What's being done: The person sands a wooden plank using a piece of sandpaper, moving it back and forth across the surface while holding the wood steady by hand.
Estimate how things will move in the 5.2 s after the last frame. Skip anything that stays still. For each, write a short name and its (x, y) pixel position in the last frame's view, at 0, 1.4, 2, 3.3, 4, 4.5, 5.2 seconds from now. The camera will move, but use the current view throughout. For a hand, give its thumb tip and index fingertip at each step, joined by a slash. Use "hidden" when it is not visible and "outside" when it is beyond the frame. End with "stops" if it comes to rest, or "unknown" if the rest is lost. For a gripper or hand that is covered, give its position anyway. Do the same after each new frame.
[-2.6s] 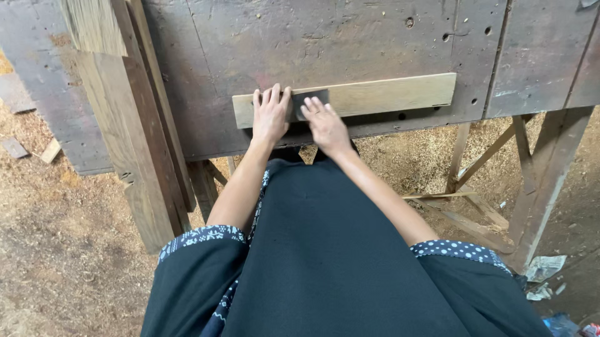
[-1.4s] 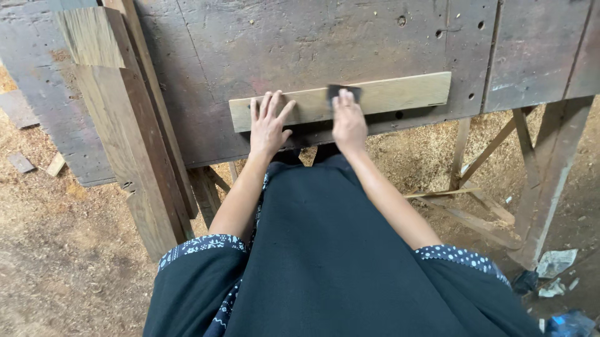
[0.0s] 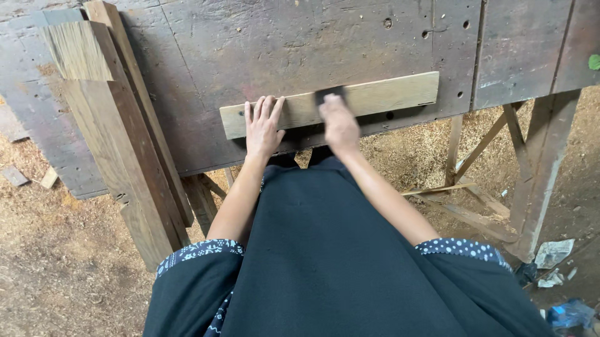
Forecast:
dark sandpaper piece: (329, 96) (315, 120) (332, 108) (324, 111) (317, 111) (357, 94) (335, 107)
left hand: (282, 133)/(281, 96) (282, 131)/(289, 96) (286, 132)/(289, 106) (282, 122)/(295, 98) stops
right hand: (330, 113)/(327, 104) (323, 135)/(315, 117) (335, 122)/(324, 105) (318, 124)/(318, 105) (316, 124)/(311, 108) (342, 107)/(343, 93) (333, 126)/(326, 104)

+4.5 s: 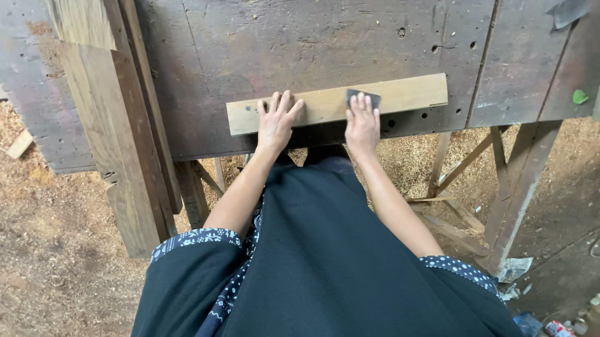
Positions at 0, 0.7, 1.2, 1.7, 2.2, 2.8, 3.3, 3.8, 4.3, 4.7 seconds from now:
light wooden plank: (337, 104) (340, 104) (343, 100) (340, 103) (327, 102) (317, 104) (300, 62) (296, 50) (297, 46) (305, 47)
dark sandpaper piece: (363, 100) (339, 110) (330, 90) (309, 108) (341, 94) (320, 100) (315, 66) (306, 60) (299, 59) (305, 69)
left hand: (283, 122)/(300, 100) (291, 128)/(302, 99) (278, 128)/(274, 93) (276, 125)/(273, 90) (287, 133)/(283, 88) (273, 122)/(279, 84) (301, 119)/(287, 91) (340, 118)/(295, 91) (330, 89)/(289, 76) (330, 98)/(287, 72)
right hand: (347, 111)/(349, 97) (336, 129)/(331, 107) (313, 105)/(315, 84) (312, 124)/(300, 104) (327, 119)/(325, 95) (323, 124)/(309, 95) (299, 93)/(309, 57) (289, 73)/(306, 44) (288, 77)/(282, 54) (317, 89)/(290, 66)

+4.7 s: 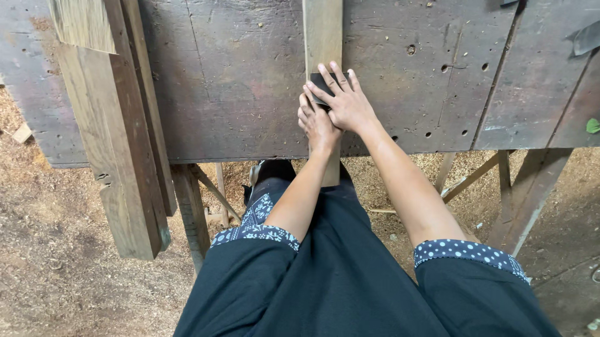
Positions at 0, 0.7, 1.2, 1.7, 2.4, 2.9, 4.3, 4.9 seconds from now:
light wooden plank: (323, 66) (328, 107) (320, 124) (313, 130) (314, 135) (317, 131) (322, 129) (309, 129)
dark sandpaper piece: (322, 87) (316, 113) (316, 123) (326, 126) (333, 132) (369, 127) (360, 118) (344, 122)
left hand: (344, 116)/(303, 89) (295, 139)/(311, 100) (284, 144)/(311, 109) (296, 147)/(308, 110) (294, 150)/(309, 114) (299, 151)/(310, 114) (299, 145)/(309, 113) (292, 143)/(306, 112)
right hand: (331, 107)/(307, 83) (314, 131)/(316, 101) (313, 141)/(309, 122) (320, 141)/(315, 120) (333, 142)/(328, 125) (355, 138)/(359, 122) (345, 130)/(340, 123) (345, 132)/(339, 120)

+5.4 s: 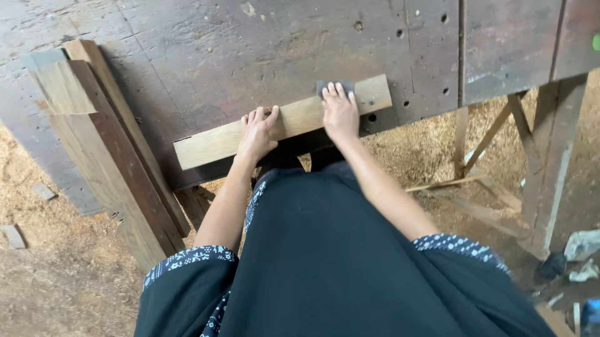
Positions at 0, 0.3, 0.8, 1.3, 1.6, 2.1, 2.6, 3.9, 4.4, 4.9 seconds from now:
light wooden plank: (285, 122) (283, 119) (286, 123) (284, 123) (287, 121) (287, 122) (291, 126) (268, 123) (271, 129) (277, 124)
dark sandpaper piece: (335, 91) (331, 93) (348, 98) (312, 110) (316, 95) (321, 95) (357, 92) (330, 96) (310, 108) (339, 91)
left hand: (271, 140)/(275, 104) (271, 141)/(275, 106) (273, 141)/(276, 107) (275, 139)/(280, 104) (274, 138)/(281, 106) (276, 142)/(281, 105) (279, 147)/(283, 111) (276, 139)/(277, 110) (278, 135)/(280, 105) (289, 136)/(287, 102)
right hand: (322, 97)/(319, 86) (327, 101)/(325, 103) (335, 101)/(336, 94) (312, 122)/(305, 104) (310, 112)/(307, 92) (318, 112)/(310, 97) (341, 99)/(341, 85) (319, 110)/(318, 92) (307, 128)/(301, 110) (336, 101)/(328, 90)

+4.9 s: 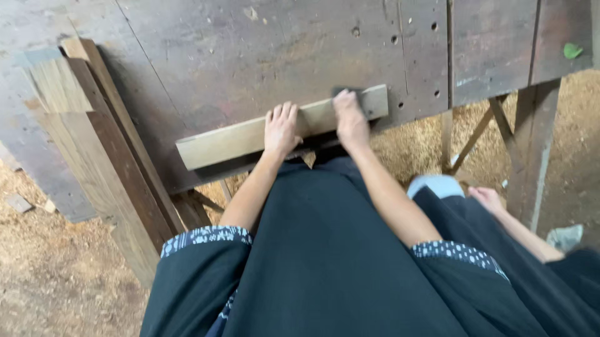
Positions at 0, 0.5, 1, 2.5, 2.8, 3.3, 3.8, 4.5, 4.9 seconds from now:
dark sandpaper piece: (347, 96) (357, 98) (327, 109) (363, 97) (354, 97) (343, 100) (345, 93) (325, 108) (331, 109)
right hand: (344, 105)/(336, 95) (342, 116)/(342, 99) (324, 127)/(317, 109) (352, 115)/(353, 99) (346, 117)/(345, 99) (337, 120)/(333, 103) (336, 108)/(337, 97) (326, 128)/(318, 107) (335, 126)/(325, 110)

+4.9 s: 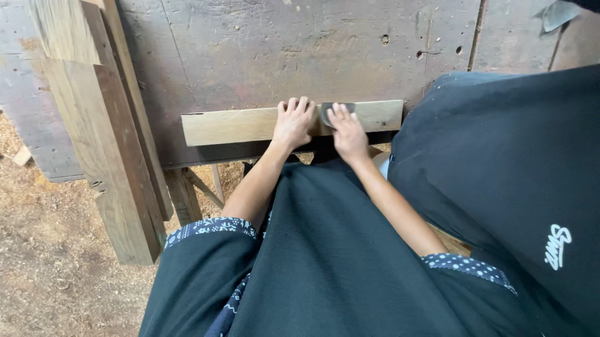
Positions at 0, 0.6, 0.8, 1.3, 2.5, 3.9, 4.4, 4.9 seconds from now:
dark sandpaper piece: (337, 112) (339, 106) (356, 105) (336, 112) (359, 106) (362, 105) (335, 109) (346, 104)
right hand: (339, 130)/(332, 112) (336, 125)/(331, 103) (347, 118)/(348, 101) (334, 132)/(329, 111) (351, 121)/(352, 103) (352, 121)/(355, 102) (330, 130)/(329, 108) (343, 120)/(340, 102)

